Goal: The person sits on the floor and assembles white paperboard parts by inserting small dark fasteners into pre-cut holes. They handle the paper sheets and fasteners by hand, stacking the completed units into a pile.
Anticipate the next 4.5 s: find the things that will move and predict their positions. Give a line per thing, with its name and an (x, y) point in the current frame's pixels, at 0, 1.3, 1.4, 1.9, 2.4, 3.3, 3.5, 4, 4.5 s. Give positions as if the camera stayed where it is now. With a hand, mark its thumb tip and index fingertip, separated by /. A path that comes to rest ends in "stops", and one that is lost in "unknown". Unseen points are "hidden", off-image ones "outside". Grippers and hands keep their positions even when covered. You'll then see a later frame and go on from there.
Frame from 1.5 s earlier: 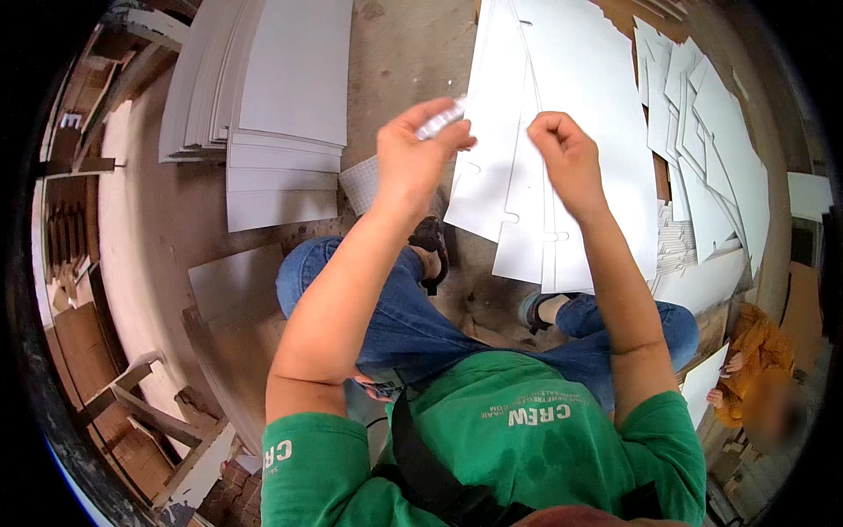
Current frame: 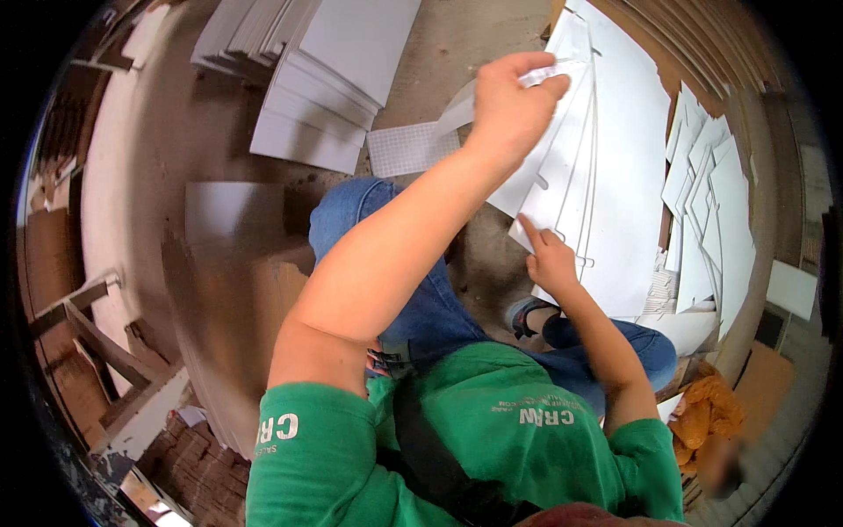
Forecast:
white printed sticker sheet: (464, 105) (654, 392) (659, 409) (631, 427) (651, 381) (651, 384) stops
left hand: (563, 85)/(549, 64) (612, 389)/(619, 388) (630, 396)/(636, 397) (654, 425)/(662, 406) (666, 375)/(669, 371) (663, 381)/(666, 374) stops
right hand: (536, 256)/(524, 216) (649, 405)/(659, 384) (651, 424)/(661, 409) (626, 440)/(635, 428) (524, 426)/(520, 424) (504, 451)/(499, 456) (505, 450)/(498, 455) (628, 489)/(636, 479) outside

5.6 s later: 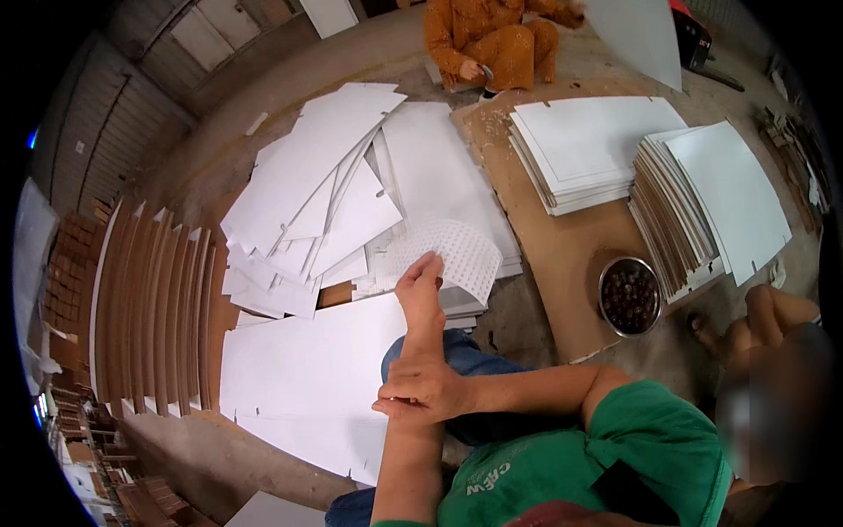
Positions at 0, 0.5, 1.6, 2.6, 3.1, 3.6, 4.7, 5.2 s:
white printed sticker sheet: (450, 256) (455, 254) (447, 255) (448, 252) (445, 251) (445, 252) (424, 262) (421, 259)
left hand: (438, 259)/(433, 253) (441, 259)/(436, 254) (439, 261)/(432, 254) (437, 262)/(430, 254) (436, 262)/(428, 254) (435, 261)/(426, 255) (413, 273)/(401, 264) (412, 273)/(400, 263)
right hand: (383, 406)/(393, 401) (383, 406)/(393, 402) (385, 407)/(396, 403) (384, 406)/(392, 401) (384, 406)/(393, 401) (384, 405)/(393, 402) (593, 361)/(590, 366) (643, 326)/(638, 328)

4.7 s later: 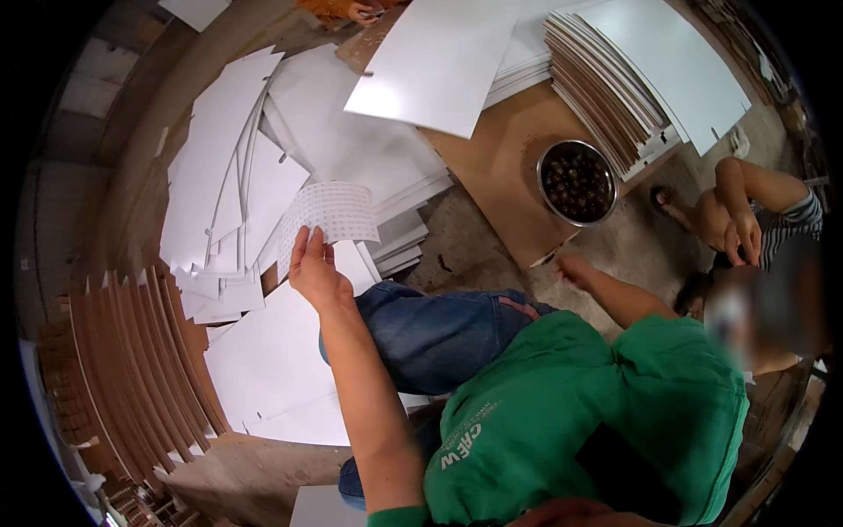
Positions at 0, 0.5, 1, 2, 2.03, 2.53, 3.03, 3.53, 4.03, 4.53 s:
steel bowl of dark grapes: (577, 183) (579, 184) (558, 147) (502, 64) (503, 61) (484, 51) (481, 51) (481, 51) (484, 53) (510, 87)
left hand: (318, 233)/(306, 228) (318, 233)/(305, 227) (325, 225)/(313, 222) (327, 224)/(315, 221) (327, 224)/(315, 221) (329, 224)/(317, 222) (332, 217)/(321, 213) (324, 231)/(312, 227) stops
right hand: (556, 258)/(554, 264) (602, 210)/(597, 213) (583, 179)/(583, 181) (532, 89)/(533, 91) (531, 87)/(532, 90) (511, 78)/(512, 82) (503, 97)/(496, 112) (453, 269)/(459, 278) (515, 74)/(512, 82) (540, 113)/(538, 115)

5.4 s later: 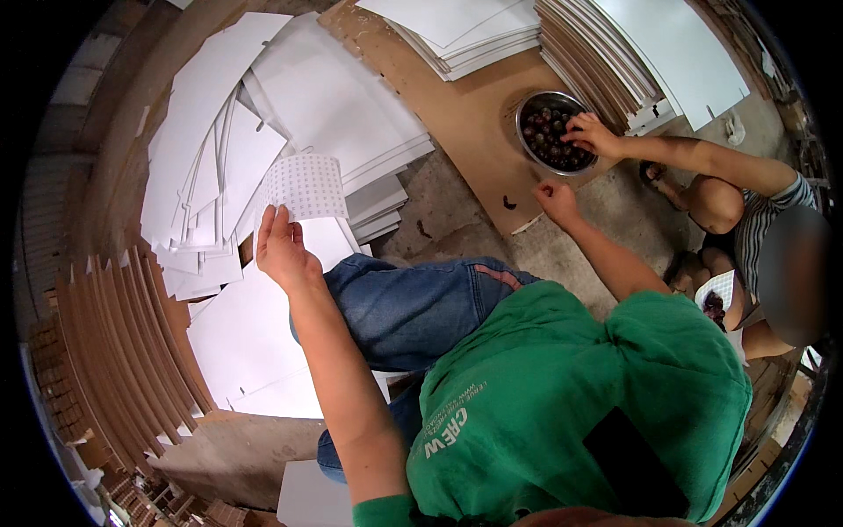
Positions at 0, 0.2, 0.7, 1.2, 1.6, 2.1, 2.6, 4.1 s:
white printed sticker sheet: (303, 188) (302, 188) (304, 182) (307, 181) (310, 179) (314, 173) (311, 172) (325, 160)
left hand: (283, 211)/(272, 205) (284, 209)/(273, 204) (287, 203)/(277, 197) (290, 200)/(281, 195) (293, 198)/(284, 194) (297, 192)/(288, 187) (303, 182)/(292, 176) (307, 164)/(299, 160)
right hand: (536, 191)/(540, 192) (534, 168)/(539, 169) (541, 128)/(541, 124) (550, 116)/(552, 111) (543, 123)/(546, 117) (532, 116)/(538, 117) (581, 149)/(551, 140) (369, 320)/(394, 310)

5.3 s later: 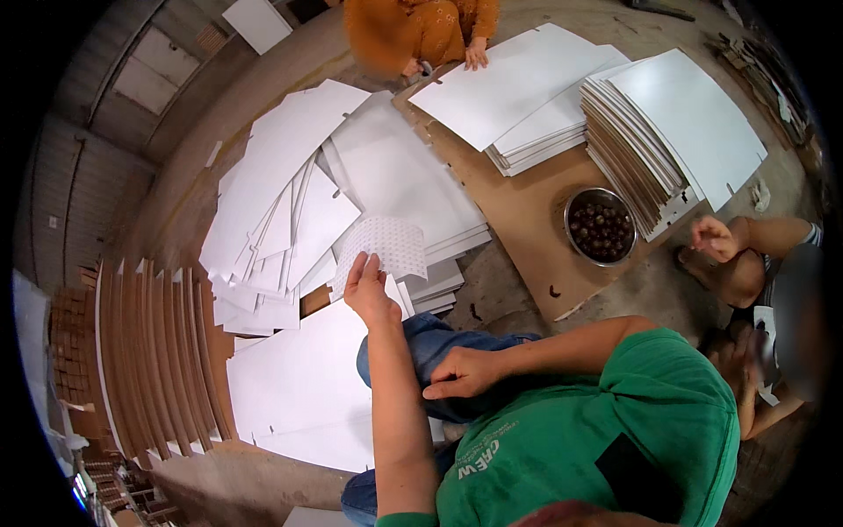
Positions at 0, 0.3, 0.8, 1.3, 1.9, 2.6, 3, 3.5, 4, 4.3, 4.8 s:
white printed sticker sheet: (383, 249) (385, 245) (384, 245) (387, 243) (386, 243) (371, 255) (352, 293) (321, 269) (350, 266) (349, 270) (345, 276)
left hand: (375, 258)/(365, 253) (377, 254)/(368, 249) (372, 259)/(363, 253) (371, 257)/(360, 250) (372, 257)/(363, 252) (354, 276)/(345, 270) (331, 322)/(323, 314) (303, 301)/(298, 296) (325, 287)/(319, 283) (324, 288)/(319, 287) (324, 295)/(316, 293)
right hand: (430, 397)/(456, 391) (429, 388)/(455, 390) (429, 384)/(451, 394) (428, 380)/(449, 391) (429, 379)/(451, 391) (444, 324)/(462, 353) (535, 185)/(531, 214) (572, 165)/(564, 188) (630, 164)/(620, 183) (621, 165)/(611, 184) (619, 166)/(608, 185)

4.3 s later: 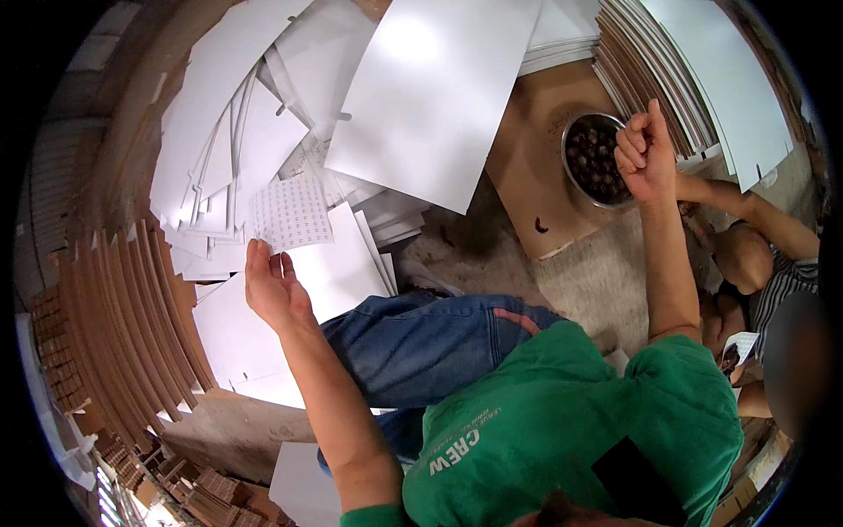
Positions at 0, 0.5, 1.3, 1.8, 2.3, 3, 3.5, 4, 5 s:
white printed sticker sheet: (288, 215) (285, 223) (291, 213) (298, 195) (294, 197) (219, 317) (271, 456) (286, 488) (279, 456)
bunch of notched white paperboard sheets: (329, 277) (329, 277) (329, 277) (329, 277) (329, 277) (329, 277) (329, 277) (306, 290) (292, 345)
left hand: (259, 247)/(256, 240) (260, 254)/(254, 248) (262, 243)/(258, 237) (272, 219)/(264, 214) (275, 218)/(268, 213) (225, 360)/(225, 355) (280, 485)/(277, 478) (297, 507)/(293, 502) (283, 464)/(279, 457)
right hand: (656, 107)/(639, 127) (651, 106)/(634, 126) (618, 125)/(610, 143) (597, 155)/(602, 151) (588, 156)/(596, 147) outside (274, 343)/(272, 338) (364, 206)/(387, 203) (338, 290)/(360, 290)

